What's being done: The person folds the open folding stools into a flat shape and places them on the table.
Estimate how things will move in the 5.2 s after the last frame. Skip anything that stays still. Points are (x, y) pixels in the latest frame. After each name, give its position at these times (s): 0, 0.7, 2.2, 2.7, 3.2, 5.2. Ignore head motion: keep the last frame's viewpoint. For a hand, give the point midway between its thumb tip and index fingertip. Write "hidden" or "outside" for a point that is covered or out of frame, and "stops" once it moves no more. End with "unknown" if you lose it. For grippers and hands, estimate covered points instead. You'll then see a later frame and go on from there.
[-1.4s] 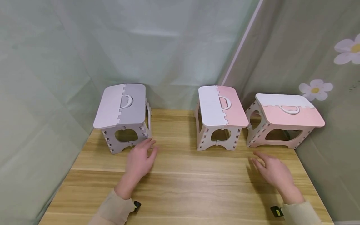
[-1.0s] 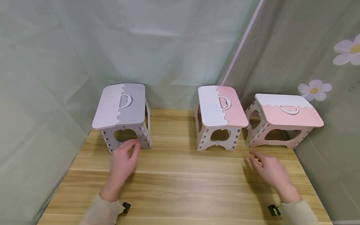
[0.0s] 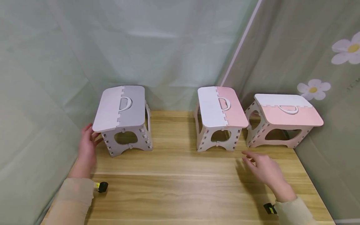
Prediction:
left hand: (84, 125) (88, 119) unknown
right hand: (237, 155) (236, 156) (232, 158) (231, 158) (230, 159) (219, 160)

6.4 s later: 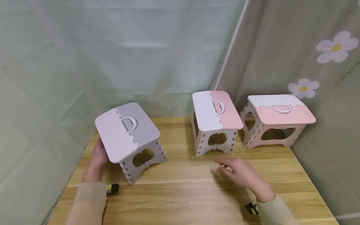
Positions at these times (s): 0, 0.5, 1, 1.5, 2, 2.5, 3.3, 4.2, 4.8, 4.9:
gray and white folding stool: (130, 139) (134, 139) (135, 139) (136, 138) (138, 139) (141, 140) (147, 139) (151, 137) stops
left hand: (101, 136) (105, 138) (105, 138) (106, 138) (107, 140) (114, 147) (120, 152) (128, 155) stops
right hand: (211, 165) (207, 165) (202, 165) (196, 162) (186, 160) (183, 156) (172, 160) (172, 155) (173, 158) (173, 159)

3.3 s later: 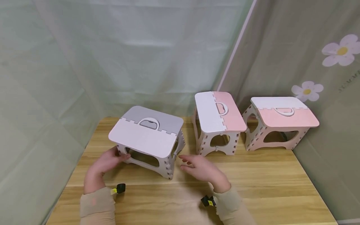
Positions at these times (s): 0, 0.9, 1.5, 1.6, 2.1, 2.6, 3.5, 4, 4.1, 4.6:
left hand: (121, 152) (129, 156) (130, 157) stops

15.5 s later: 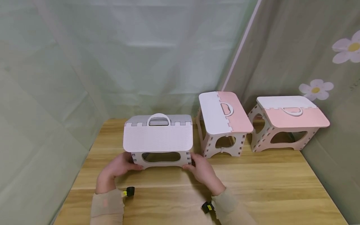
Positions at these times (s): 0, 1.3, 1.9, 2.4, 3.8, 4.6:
right hand: (178, 163) (178, 164) (179, 164) (178, 163) (179, 165) (183, 158)

